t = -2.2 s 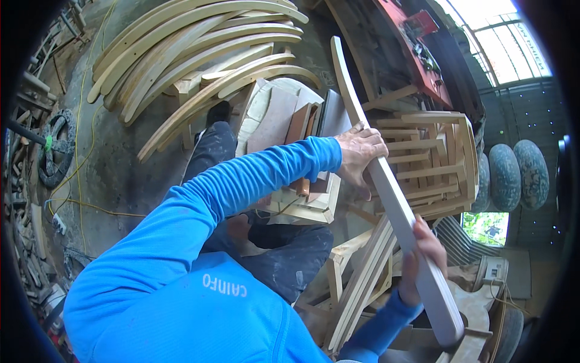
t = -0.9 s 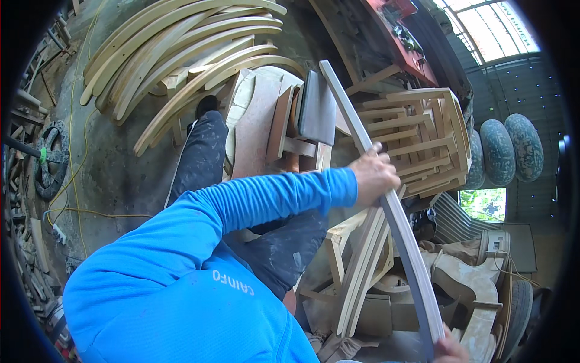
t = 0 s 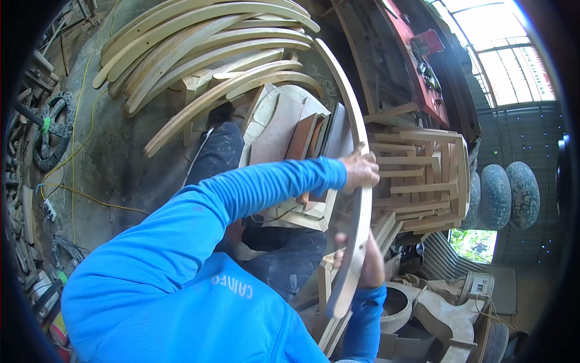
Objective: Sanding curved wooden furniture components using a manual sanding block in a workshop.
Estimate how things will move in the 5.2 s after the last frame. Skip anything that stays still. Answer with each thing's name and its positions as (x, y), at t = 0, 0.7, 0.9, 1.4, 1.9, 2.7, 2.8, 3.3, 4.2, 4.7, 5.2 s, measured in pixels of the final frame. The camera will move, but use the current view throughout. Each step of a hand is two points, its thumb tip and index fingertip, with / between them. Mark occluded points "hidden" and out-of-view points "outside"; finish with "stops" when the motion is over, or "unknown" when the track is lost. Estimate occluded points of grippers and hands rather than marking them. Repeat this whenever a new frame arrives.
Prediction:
pale curved wooden slat: (364, 168) (335, 199) (359, 171) (358, 156) (353, 223) (417, 185) (377, 197) (356, 194) (359, 188) (366, 237) (360, 154)
left hand: (351, 186)/(368, 184) (332, 301)/(362, 297) (347, 268)/(367, 261) (339, 250)/(353, 244) (352, 251)/(360, 248) (432, 206)/(420, 179) (398, 190)/(381, 152) (357, 213)/(361, 172) (359, 195)/(367, 167) (382, 227)/(375, 217) (353, 192)/(354, 164)
right hand: (365, 236)/(356, 226) (303, 326)/(327, 311) (317, 278)/(328, 264) (337, 222)/(362, 206) (365, 347)/(374, 341) (330, 289)/(346, 286) (314, 306)/(326, 301) (325, 292)/(336, 286) (343, 269)/(356, 257) (326, 348)/(343, 341) (355, 195)/(365, 186)

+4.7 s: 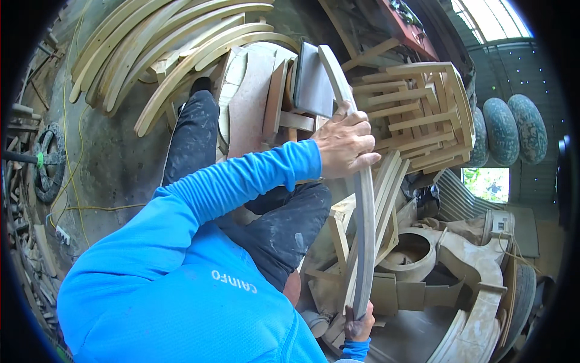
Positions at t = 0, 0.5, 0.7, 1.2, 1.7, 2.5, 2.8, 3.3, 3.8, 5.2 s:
pale curved wooden slat: (362, 172) (336, 86) (327, 48) (345, 142) (355, 196) (338, 103) (330, 109) (356, 159) (330, 54) (396, 160)
left hand: (375, 154)/(366, 146) (336, 125)/(331, 97) (314, 116)/(310, 89) (329, 143)/(339, 110) (358, 199)/(338, 160) (318, 126)/(352, 116) (336, 133)/(342, 131) (388, 224)/(391, 222) (338, 146)/(341, 101) (379, 159)/(386, 134)
right hand: (346, 306)/(363, 296) (339, 128)/(351, 119) (331, 67)/(338, 60) (339, 237)/(353, 218) (333, 318)/(328, 309) (337, 154)/(323, 156) (350, 162)/(325, 152) (423, 325)/(433, 302) (372, 76)/(379, 72) (506, 307)/(507, 294)

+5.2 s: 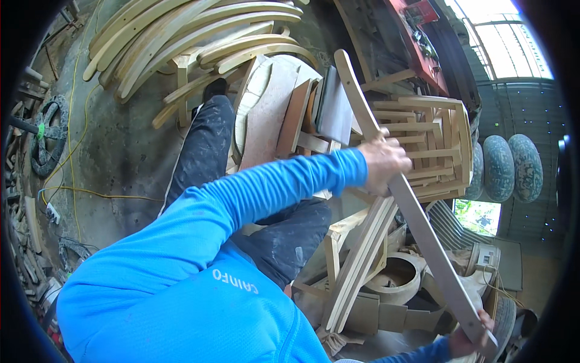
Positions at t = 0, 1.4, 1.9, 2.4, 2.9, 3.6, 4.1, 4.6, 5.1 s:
pale curved wooden slat: (402, 192) (333, 243) (348, 229) (353, 250) (362, 233) (355, 244) stops
yellowish curved wooden slat: (249, 43) (249, 43) (249, 43) (249, 43) (249, 43) (251, 40) (268, 24) (274, 46) (359, 156)
left hand: (388, 190)/(398, 168) (331, 206)/(346, 204) (350, 220)/(378, 220) (280, 146)/(292, 120) (204, 114)/(204, 96) (211, 61)/(208, 47) (234, 45)/(226, 38) (302, 3)/(313, 20) (410, 143)/(407, 132)
right hand: (486, 331)/(488, 320) (388, 344)/(391, 351) (332, 282)/(348, 280) (350, 258)/(369, 260) (353, 261)/(368, 261) (327, 257)/(337, 250) (320, 253)/(325, 247) (332, 240)/(364, 226) (305, 263)/(328, 242)

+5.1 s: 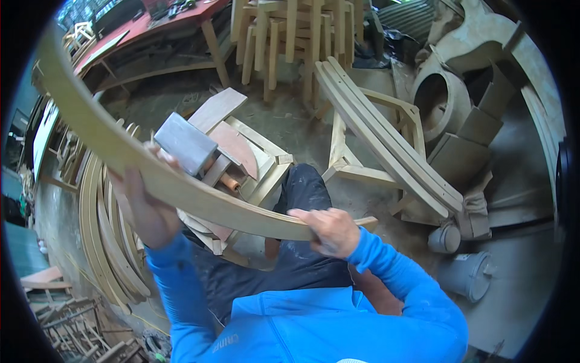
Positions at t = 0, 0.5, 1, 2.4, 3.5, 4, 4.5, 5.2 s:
yellowish curved wooden slat: (172, 186) (275, 215) (258, 195) (264, 199) (210, 154) (240, 186) (223, 164) (227, 163)
left hand: (131, 164)/(142, 144) (197, 157)/(166, 143) (195, 142)/(174, 129) (201, 155)/(178, 141) (164, 113)/(149, 106) (195, 149)/(171, 139) (168, 112)/(153, 105) (197, 137)/(171, 131)
right hand: (313, 238)/(294, 211) (356, 251)/(357, 229) (352, 239)/(342, 212) (375, 239)/(356, 221) (250, 186)/(227, 156) (342, 232)/(321, 206) (307, 216)/(289, 186) (291, 212)/(280, 185)

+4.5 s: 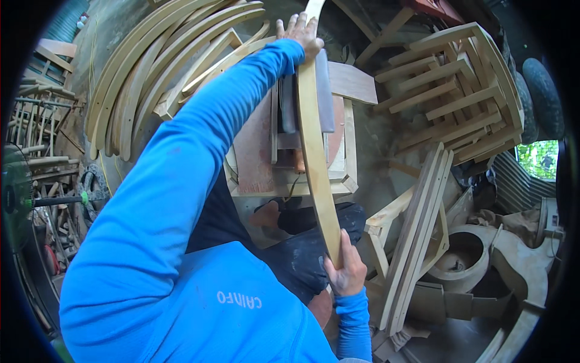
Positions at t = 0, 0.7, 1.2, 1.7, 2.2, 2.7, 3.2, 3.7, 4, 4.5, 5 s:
yellowish curved wooden slat: (311, 136) (315, 146) (313, 87) (309, 45) (304, 41) (322, 139) (326, 140) (313, 66) (299, 39) (300, 24) (301, 75)
left hand: (318, 40)/(311, 17) (321, 95)/(306, 60) (318, 38)/(306, 14) (307, 2)/outside (308, 8)/outside (329, 123)/(315, 82) (335, 120)/(325, 79) (319, 32)/(307, 8) (304, 7)/outside outside (302, 39)/(284, 14)
right hand: (327, 257)/(345, 229) (323, 245)/(342, 224) (315, 176)/(333, 154) (303, 94)/(320, 74) (308, 97)/(326, 77) (333, 252)/(347, 232) (324, 250)/(343, 231) (312, 136)/(331, 116) (298, 82)/(318, 68) (304, 61)/(321, 49) (322, 150)/(337, 125)

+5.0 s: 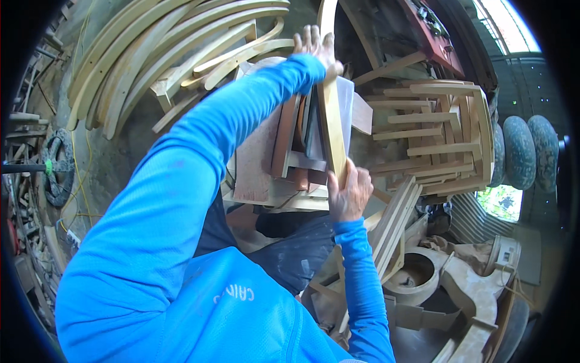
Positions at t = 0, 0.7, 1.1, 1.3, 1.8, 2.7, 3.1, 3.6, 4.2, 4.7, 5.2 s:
yellowish curved wooden slat: (329, 100) (310, 215) (291, 241) (297, 227) (311, 172) (328, 174) (331, 217) (356, 187) (349, 128) (345, 111) (354, 218)
left hand: (337, 63)/(327, 31) (341, 101)/(343, 67) (325, 145)/(333, 108) (329, 120)/(337, 84) (346, 47)/(354, 24) (343, 89)/(344, 60) (353, 129)/(352, 90) (358, 85)/(349, 64) (343, 48)/(335, 39) (353, 58)/(346, 34) (373, 174)/(373, 130)
right hand: (330, 176)/(350, 158) (315, 318)/(321, 310) (318, 342)/(322, 341) (321, 338)/(325, 335) (321, 301)/(327, 292) (315, 274)/(331, 258) (303, 329)/(311, 322) (309, 320)/(326, 311) (324, 258)/(343, 248) (321, 205)/(337, 200) (304, 326)/(315, 324)

